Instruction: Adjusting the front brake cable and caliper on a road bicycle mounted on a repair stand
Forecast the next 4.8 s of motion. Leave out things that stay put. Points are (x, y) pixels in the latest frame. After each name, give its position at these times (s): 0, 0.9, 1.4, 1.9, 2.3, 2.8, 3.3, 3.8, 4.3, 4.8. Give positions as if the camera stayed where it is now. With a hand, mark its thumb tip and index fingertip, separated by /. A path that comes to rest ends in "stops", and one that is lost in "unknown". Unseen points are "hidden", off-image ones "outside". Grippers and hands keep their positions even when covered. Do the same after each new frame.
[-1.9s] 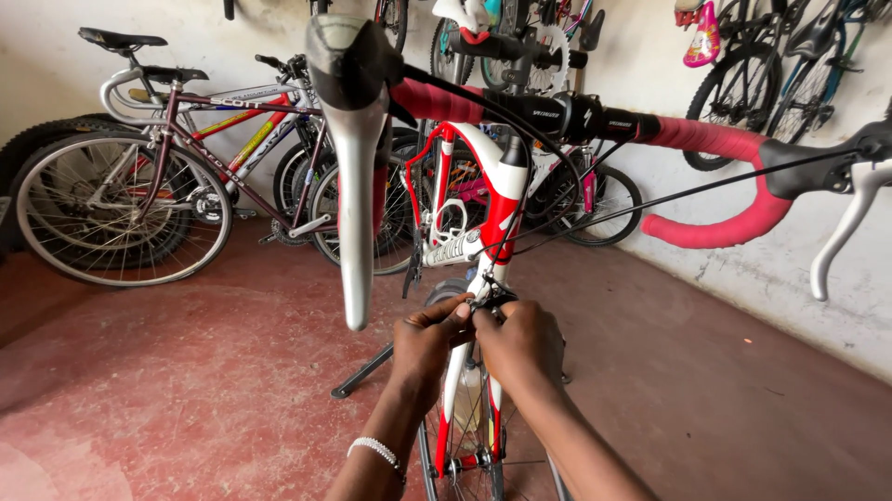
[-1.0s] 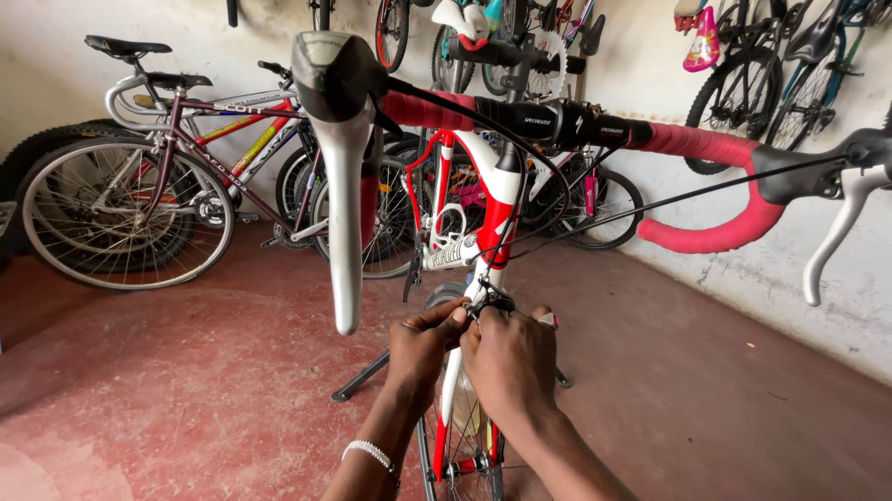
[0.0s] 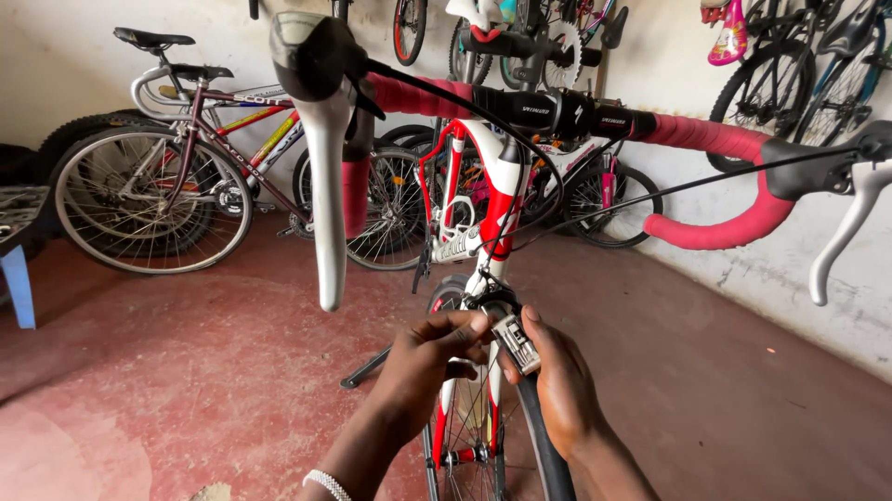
silver folding multi-tool: (516, 344) (474, 334) (467, 341) (489, 327) (488, 329) (484, 331) (486, 333) (492, 333) (494, 327) (500, 336)
left hand: (486, 320)/(491, 327) (453, 316)/(458, 305) (455, 320)/(466, 310) (470, 321)/(473, 318) (462, 316)/(464, 331) (462, 324)/(466, 333) (467, 339)/(465, 329) (477, 323)/(477, 324) (448, 295)/(488, 311) (496, 331)/(502, 326)
right hand: (530, 306)/(521, 374) (474, 358)/(468, 314) (461, 374)/(474, 323) (505, 326)/(485, 347) (514, 320)/(497, 354) (510, 322)/(505, 364) (514, 320)/(506, 361) stops

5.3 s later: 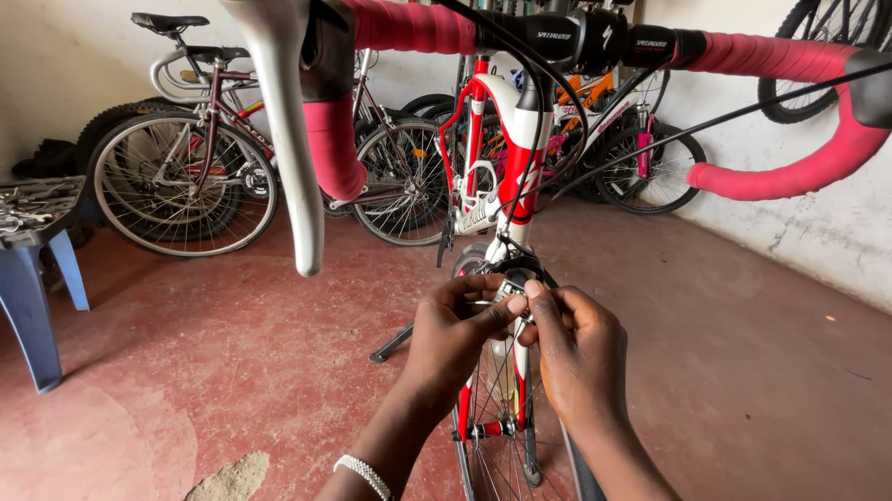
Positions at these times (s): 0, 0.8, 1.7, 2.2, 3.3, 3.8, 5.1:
silver folding multi-tool: (513, 298) (519, 296) (575, 328) (580, 341) (567, 350) (567, 343) (561, 347)
left hand: (524, 302)/(511, 288) (484, 283)/(486, 279) (498, 311)/(481, 276) (462, 270)/(468, 267) (508, 235)/(513, 235) (474, 247)/(481, 245) (515, 242)/(494, 240)
right hand: (534, 286)/(528, 327) (549, 282)/(533, 320) (585, 320)/(561, 329) (584, 318)/(558, 347) (570, 329)/(583, 366) (570, 323)/(565, 350) (568, 334)/(549, 358)

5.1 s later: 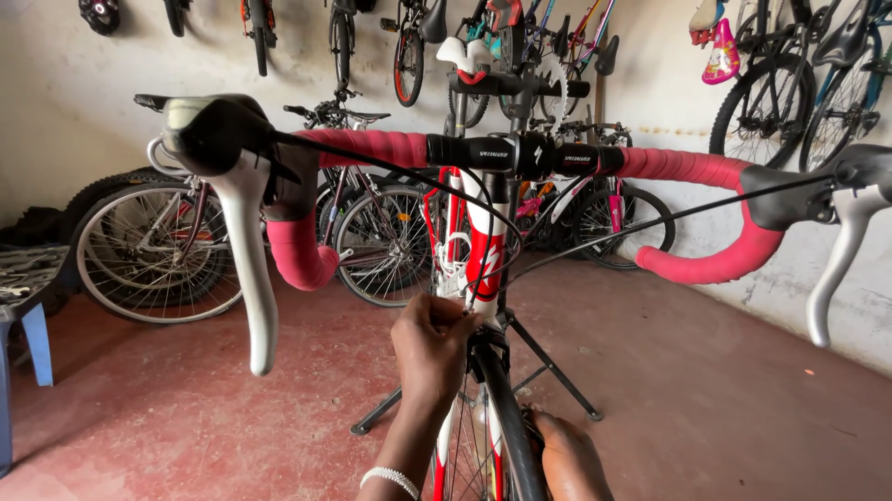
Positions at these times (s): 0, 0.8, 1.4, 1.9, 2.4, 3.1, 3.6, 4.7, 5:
silver folding multi-tool: (530, 420) (529, 419) (537, 426) (492, 483) (476, 490) (479, 470) (480, 458) (486, 428) (483, 427)
red and white road bicycle: (484, 274) (484, 274) (484, 274) (459, 275) (460, 275) (448, 267) (452, 267) (459, 274) (461, 272)
left hand: (479, 318)/(460, 317) (467, 317)/(469, 328) (155, 230)/(228, 181) (175, 247)/(222, 214) (142, 248)/(212, 222) (96, 231)/(185, 208) (96, 226)/(184, 203) (420, 311)/(427, 303) (430, 308)/(434, 300)
right hand: (535, 407)/(518, 432) (531, 412)/(522, 438) (544, 414)/(540, 411) (488, 476)/(479, 481) (462, 449)/(465, 390) outside (465, 420)/(477, 387) (467, 398)/(466, 382) (464, 397)/(463, 384)

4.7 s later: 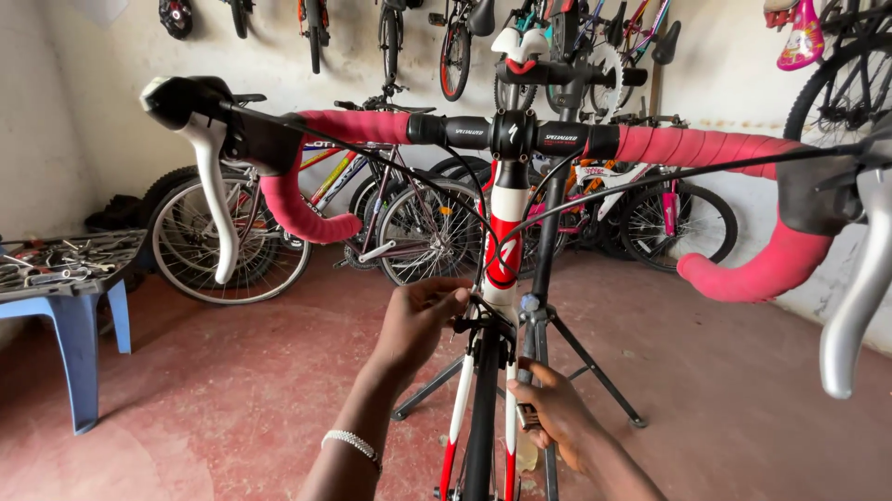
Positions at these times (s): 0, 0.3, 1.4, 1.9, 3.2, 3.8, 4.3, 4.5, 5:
red and white road bicycle: (503, 264) (505, 262) (507, 258) (508, 260) (523, 259) stops
left hand: (467, 294)/(474, 287) (477, 292)/(481, 285) (484, 279)/(485, 294) (485, 290)/(477, 292) (495, 296)/(490, 292) (488, 286)/(495, 293) (498, 292)/(493, 295) (487, 283)/(504, 295) (471, 304)/(471, 310)
right hand: (510, 383)/(508, 369) (507, 383)/(505, 371) (506, 383)/(509, 367) (508, 387)/(509, 370) (519, 391)/(508, 390) (514, 379)/(506, 386) (520, 388)/(510, 390) (519, 385)/(511, 388) (530, 371)/(523, 393)

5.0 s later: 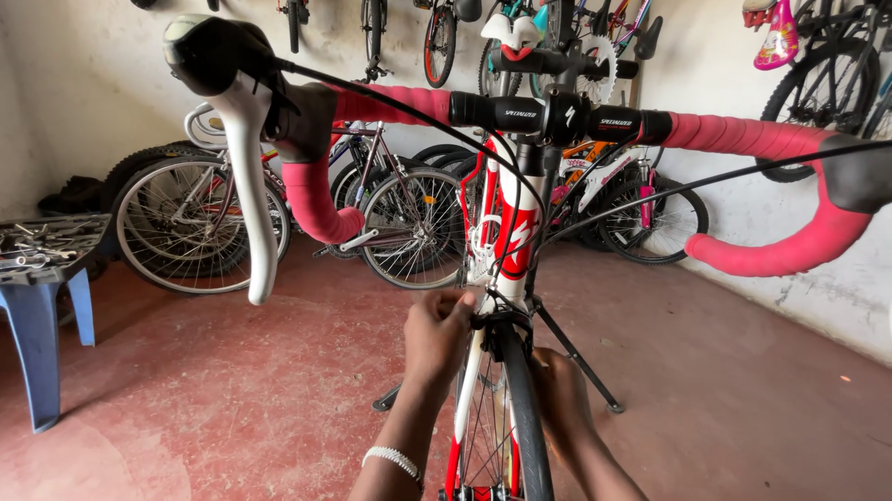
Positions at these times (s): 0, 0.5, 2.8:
left hand: (471, 296)/(470, 302) (467, 312)/(478, 345) (342, 275)/(299, 176)
right hand: (529, 362)/(522, 384) (527, 326)/(521, 343) outside

